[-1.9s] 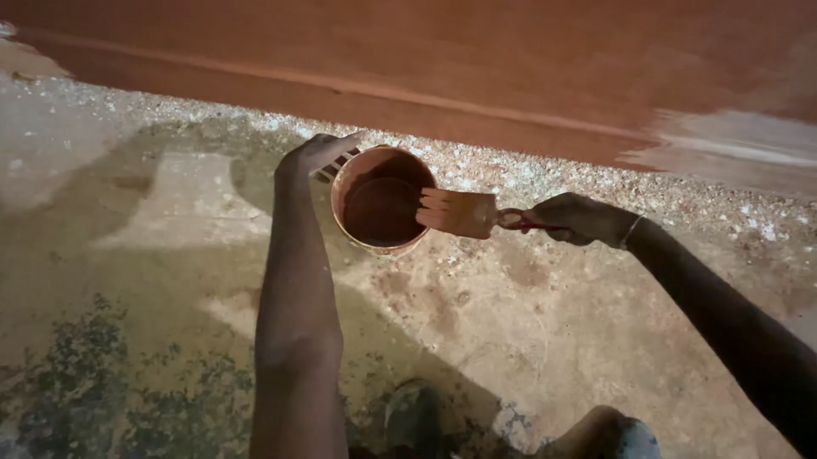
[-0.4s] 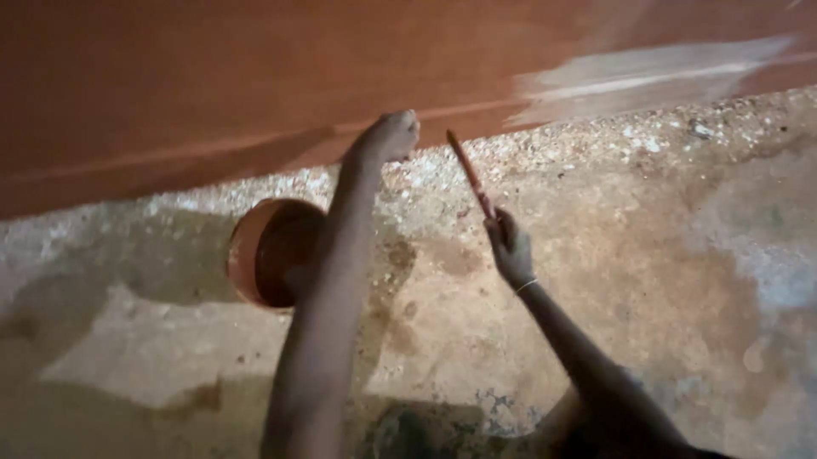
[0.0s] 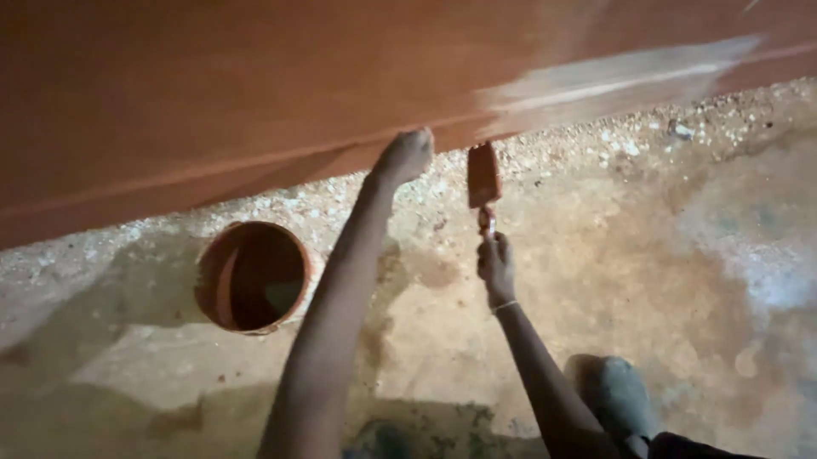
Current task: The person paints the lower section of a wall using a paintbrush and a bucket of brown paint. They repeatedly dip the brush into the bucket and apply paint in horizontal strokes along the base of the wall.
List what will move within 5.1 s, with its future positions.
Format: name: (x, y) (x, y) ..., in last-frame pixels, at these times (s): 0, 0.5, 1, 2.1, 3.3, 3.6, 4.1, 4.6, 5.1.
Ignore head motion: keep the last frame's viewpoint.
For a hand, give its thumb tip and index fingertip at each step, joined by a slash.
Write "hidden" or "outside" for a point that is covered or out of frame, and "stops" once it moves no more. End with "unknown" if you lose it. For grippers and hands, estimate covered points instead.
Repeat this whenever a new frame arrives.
paintbrush with red handle: (485, 199) (538, 195) (567, 199) (546, 177) (492, 180) (492, 190) (508, 182) (516, 179) (511, 175)
left hand: (432, 137)/(427, 143) (441, 150)/(431, 156) (487, 183)/(474, 184) (434, 164)/(430, 161) (508, 212)/(504, 225) (503, 218)/(498, 229) (522, 213)/(515, 225) (527, 206)/(521, 215) (522, 208)/(517, 216)
right hand: (491, 234)/(482, 238) (544, 219)/(535, 231) (570, 231)/(566, 240) (553, 214)/(552, 218) (509, 226)/(511, 212) (665, 204)/(674, 169) (714, 208)/(732, 165) (765, 198)/(786, 135) outside

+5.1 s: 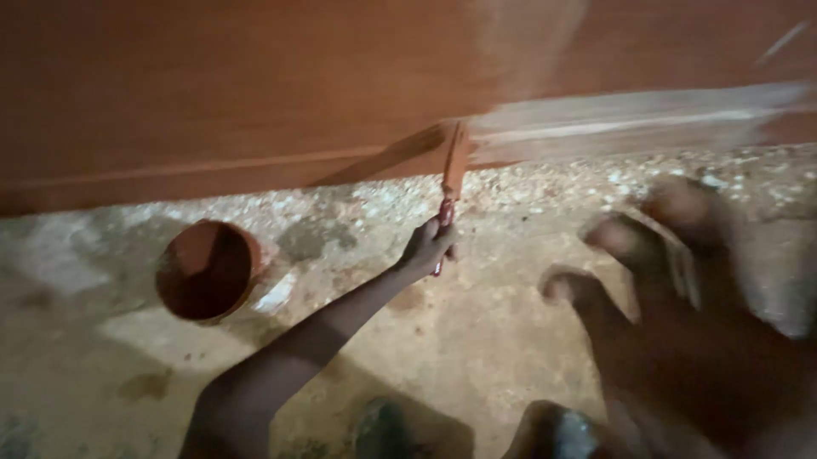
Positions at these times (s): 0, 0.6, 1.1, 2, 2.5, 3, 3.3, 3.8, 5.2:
paintbrush with red handle: (451, 191) (456, 178) (454, 181) (461, 188) (444, 184) (478, 190) (497, 192) (438, 201) (508, 181)
left hand: (455, 228)/(454, 235) (463, 219)/(455, 226) (463, 220)/(452, 228) (468, 225)/(461, 235) (461, 217)/(455, 223) (491, 233)/(479, 241) (499, 255)/(490, 250) (388, 224)/(388, 225) (389, 232)/(390, 231)
right hand: (554, 284)/(626, 160) (496, 211)/(499, 149) (479, 213)/(479, 201) (618, 228)/(602, 213) (752, 233)/(704, 191) (521, 192)/(522, 177) (486, 222)/(476, 225) (449, 227)/(442, 235) (506, 199)/(497, 206)

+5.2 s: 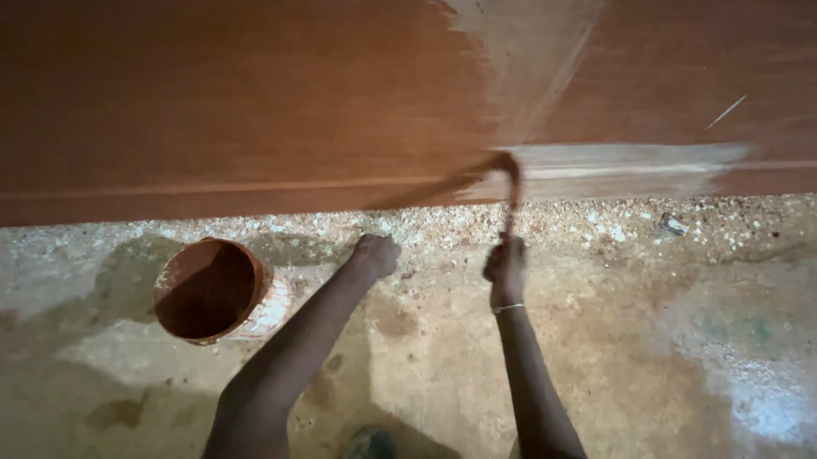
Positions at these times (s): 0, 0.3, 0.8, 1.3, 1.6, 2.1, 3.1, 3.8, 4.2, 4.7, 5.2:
paintbrush with red handle: (512, 214) (443, 213) (515, 208) (566, 208) (443, 213) (436, 204) (522, 205) (447, 203) (558, 196) (539, 183) (519, 179)
left hand: (390, 258)/(390, 257) (396, 264)/(395, 259) (406, 269)/(403, 262) (406, 263)/(406, 261) (414, 259)/(413, 252) (404, 252)/(402, 246) (395, 259)/(392, 262) (410, 265)/(406, 257) (408, 262)/(404, 257) (419, 251)/(425, 231) (434, 241)/(440, 215)
right hand: (511, 231)/(501, 237) (458, 243)/(456, 242) (516, 233)/(511, 238) (555, 227)/(549, 237) (466, 240)/(467, 249) (456, 238)/(455, 234) (508, 224)/(504, 233) (456, 236)/(456, 233) (541, 223)/(539, 231) (530, 214)/(528, 221) (520, 206)/(520, 217)

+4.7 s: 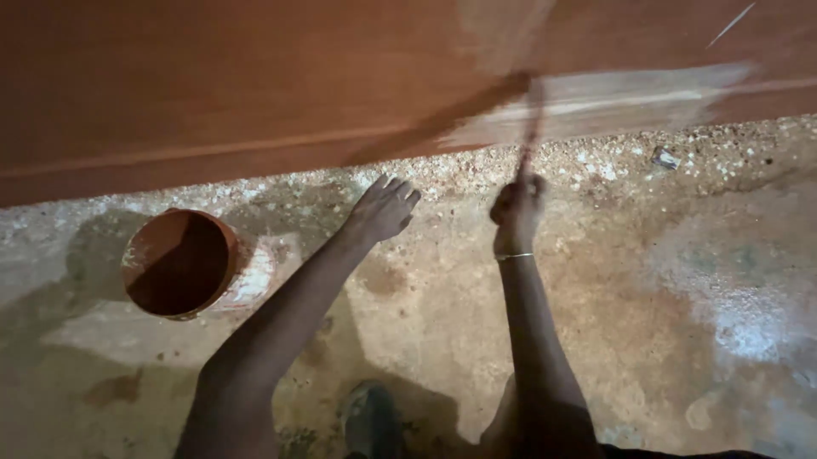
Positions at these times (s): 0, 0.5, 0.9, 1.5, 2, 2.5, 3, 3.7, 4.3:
paintbrush with red handle: (530, 138) (508, 135) (404, 157) (442, 149) (469, 160) (455, 147) (522, 125) (497, 125) (510, 126)
left hand: (407, 218)/(413, 197) (422, 208)/(426, 179) (420, 208)/(428, 181) (430, 215)/(427, 197) (431, 219)/(424, 204) (442, 219)/(439, 204) (431, 221)/(428, 208) (438, 224)/(434, 210) (431, 227)/(426, 215)
right hand: (521, 173)/(519, 180) (510, 164)/(511, 176) (452, 196)/(449, 191) (479, 185)/(476, 182) (498, 194)/(495, 194) (484, 185)/(484, 185) (520, 171)/(526, 165) (505, 186)/(510, 163) (510, 172)/(514, 162)

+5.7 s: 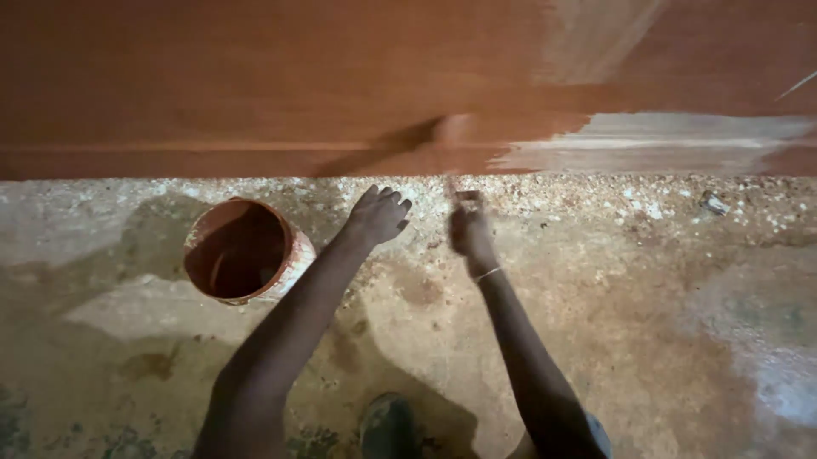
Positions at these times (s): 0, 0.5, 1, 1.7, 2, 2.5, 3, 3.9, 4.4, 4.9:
paintbrush with red handle: (451, 168) (561, 189) (520, 181) (575, 173) (494, 152) (585, 157) (559, 149) (451, 150) (573, 177) (620, 166)
left hand: (402, 223)/(402, 209) (380, 219)/(381, 214) (395, 234)/(396, 233) (409, 233)/(410, 230) (426, 235)/(429, 224) (449, 224)/(460, 190) (434, 229)/(445, 196) (427, 237)/(429, 211) (435, 246)/(431, 212) (451, 241)/(451, 215)
right hand: (458, 211)/(459, 201) (543, 210)/(540, 217) (527, 208)/(526, 211) (569, 202)/(568, 204) (498, 206)/(502, 194) (568, 194)/(569, 189) (554, 187)/(553, 190) (459, 194)/(461, 184) (549, 202)/(553, 201) (609, 196)/(610, 198)

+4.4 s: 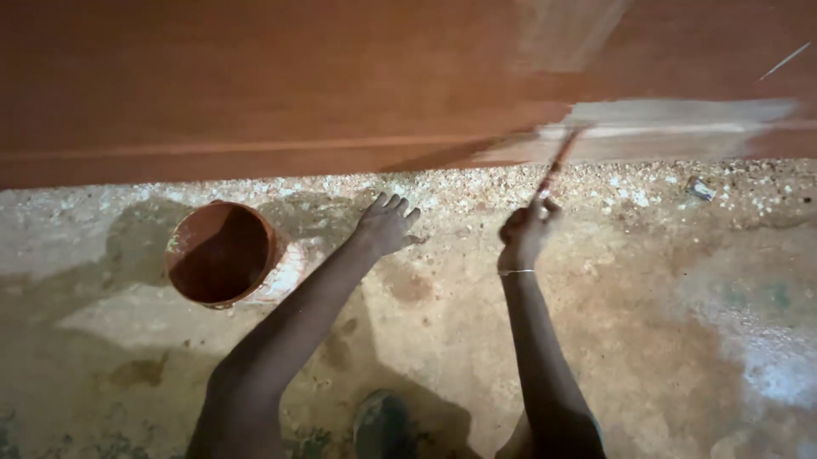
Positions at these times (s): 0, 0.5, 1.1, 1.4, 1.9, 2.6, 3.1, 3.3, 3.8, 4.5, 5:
paintbrush with red handle: (553, 171) (598, 158) (563, 147) (521, 143) (701, 146) (631, 127) (708, 136) (531, 157) (647, 133) (595, 126) (688, 144)
left hand: (422, 242)/(417, 209) (438, 238)/(437, 212) (457, 241)/(452, 214) (456, 240)/(453, 213) (474, 219)/(482, 183) (499, 216)/(503, 185) (497, 221)/(498, 191) (492, 222)/(493, 192) (499, 224)/(497, 196) (495, 224)/(494, 197) (501, 226)/(499, 198)
right hand: (531, 196)/(535, 195) (588, 188)/(590, 190) (565, 187)/(566, 180) (524, 203)/(533, 174) (672, 174)/(672, 178) (624, 174)/(633, 160) (685, 172)/(687, 169) (564, 203)/(555, 187) (635, 179)/(646, 164) (604, 185)/(602, 166) (660, 176)/(666, 174)

